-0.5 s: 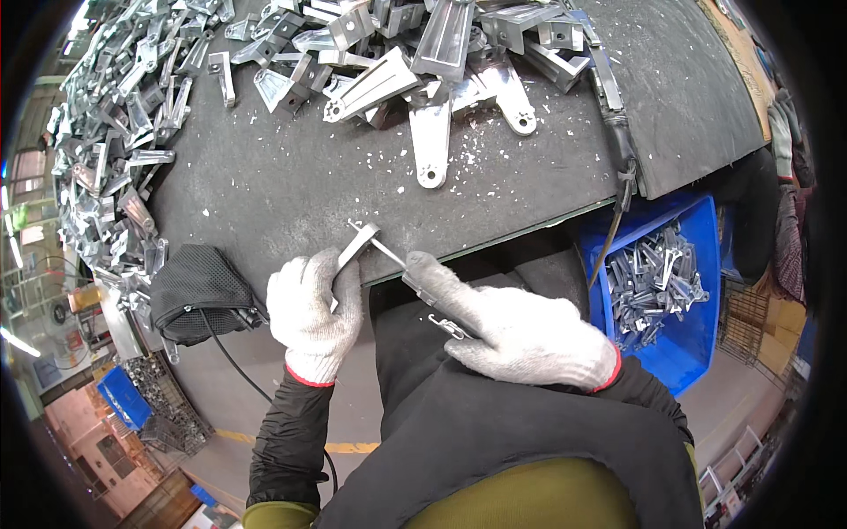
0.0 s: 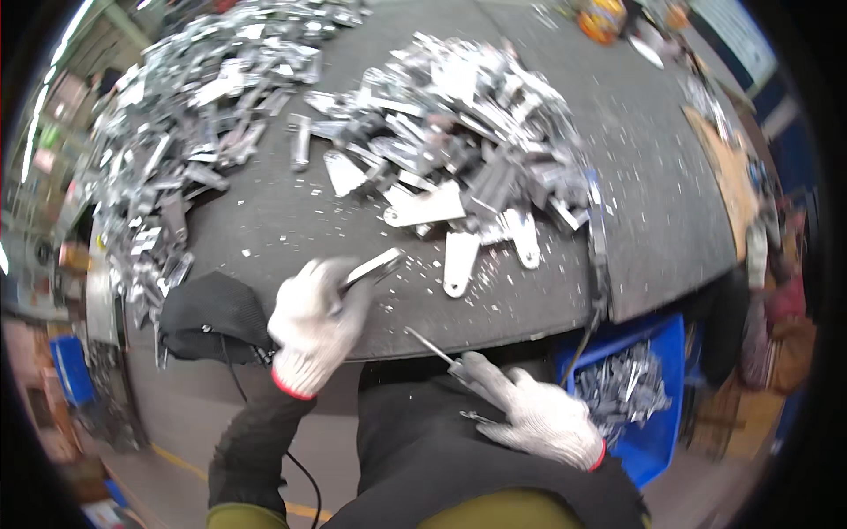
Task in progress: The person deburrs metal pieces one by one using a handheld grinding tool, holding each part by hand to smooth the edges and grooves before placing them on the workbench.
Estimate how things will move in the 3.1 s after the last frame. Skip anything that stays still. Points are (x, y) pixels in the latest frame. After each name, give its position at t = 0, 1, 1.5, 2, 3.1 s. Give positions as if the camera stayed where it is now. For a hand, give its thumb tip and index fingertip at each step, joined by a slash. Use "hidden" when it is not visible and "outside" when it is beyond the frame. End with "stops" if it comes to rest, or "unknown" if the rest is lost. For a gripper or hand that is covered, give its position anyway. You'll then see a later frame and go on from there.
handheld deburring tool: (461, 369) (521, 310) (496, 355) (475, 373) (472, 369)
silver metal bracket: (372, 268) (479, 195) stops
silver metal bracket: hidden (164, 318) (269, 316) (407, 324) (422, 340)
left hand: (375, 273)/(366, 260) (161, 336)/(160, 335) (256, 304)/(270, 281) (411, 368)/(416, 295) (412, 365)/(434, 312)
right hand: (481, 426)/(470, 357) (522, 348)/(520, 269) (507, 408)/(494, 356) (491, 427)/(478, 372) (484, 412)/(458, 379)

